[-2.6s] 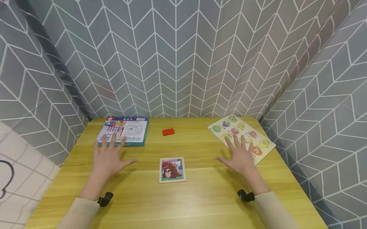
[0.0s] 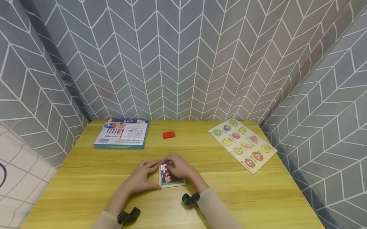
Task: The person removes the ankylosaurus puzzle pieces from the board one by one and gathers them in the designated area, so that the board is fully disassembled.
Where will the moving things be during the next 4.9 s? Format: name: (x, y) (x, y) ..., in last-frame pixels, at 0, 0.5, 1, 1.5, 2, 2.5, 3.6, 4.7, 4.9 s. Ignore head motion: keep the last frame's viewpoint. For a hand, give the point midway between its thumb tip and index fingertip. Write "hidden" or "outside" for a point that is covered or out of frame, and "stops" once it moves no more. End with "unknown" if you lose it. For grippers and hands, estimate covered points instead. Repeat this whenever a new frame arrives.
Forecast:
square wooden puzzle board: (172, 174) (172, 174) (171, 174) (167, 176) (167, 176) (166, 175) (158, 170) stops
pink and brown corner puzzle piece: (164, 167) (163, 167) (164, 166) (178, 154) (179, 152) (177, 152) (178, 158) stops
lilac and brown edge puzzle piece: (166, 164) (166, 164) (166, 164) (166, 164) (166, 164) (166, 164) (166, 164) (157, 160) (157, 159)
left hand: (160, 175) (160, 175) (159, 175) (155, 176) (155, 177) (154, 176) (146, 171) stops
right hand: (162, 167) (159, 168) (161, 167) (176, 154) (177, 151) (176, 153) (176, 157) (154, 166) (155, 166)

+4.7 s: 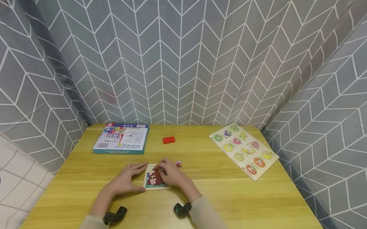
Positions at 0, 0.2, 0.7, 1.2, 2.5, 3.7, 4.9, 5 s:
lilac and brown edge puzzle piece: (158, 170) (157, 170) (156, 170) (157, 169) (179, 157) (191, 165) stops
right hand: (154, 172) (155, 172) (152, 172) (153, 170) (178, 159) (189, 166) (168, 164) (163, 167)

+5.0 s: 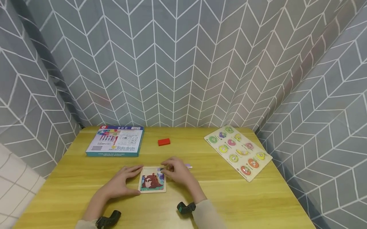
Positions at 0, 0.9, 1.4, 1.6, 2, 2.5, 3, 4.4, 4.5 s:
white and blue corner puzzle piece: (161, 172) (161, 173) (161, 172) (161, 172) (161, 172) (197, 161) (199, 167) stops
right hand: (159, 169) (155, 175) (158, 171) (159, 171) (159, 169) (194, 162) (198, 166) (159, 164) (150, 170)

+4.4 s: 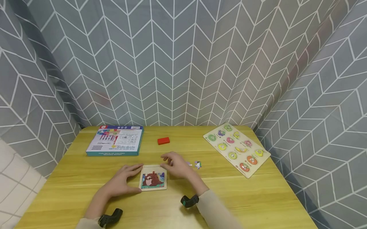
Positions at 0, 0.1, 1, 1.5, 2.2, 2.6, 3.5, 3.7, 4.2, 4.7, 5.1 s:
dinosaur face puzzle piece: (146, 177) (146, 177) (146, 177) (146, 177) (146, 177) (146, 177) (147, 174) (152, 169) (174, 173) stops
right hand: (159, 162) (150, 168) (146, 178) (146, 177) (145, 177) (145, 177) (146, 173) (151, 169) (173, 172) (173, 175) (172, 177)

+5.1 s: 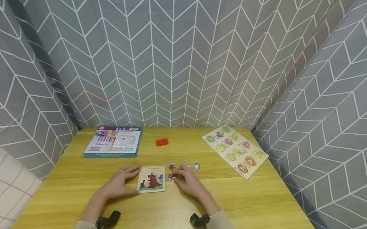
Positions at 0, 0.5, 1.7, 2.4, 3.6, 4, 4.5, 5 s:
right hand: (170, 179) (171, 177) (148, 177) stops

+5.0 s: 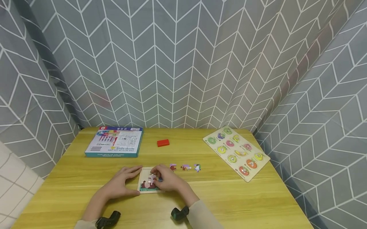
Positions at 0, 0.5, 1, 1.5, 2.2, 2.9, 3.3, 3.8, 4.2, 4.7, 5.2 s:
reddish-brown puzzle piece: (152, 179) (152, 178) (153, 177) (153, 176) (185, 174) (186, 177) stops
right hand: (150, 179) (151, 177) (149, 179) (150, 177) (183, 174) (185, 178) (185, 178) (186, 177) (179, 169) (157, 179) (157, 181)

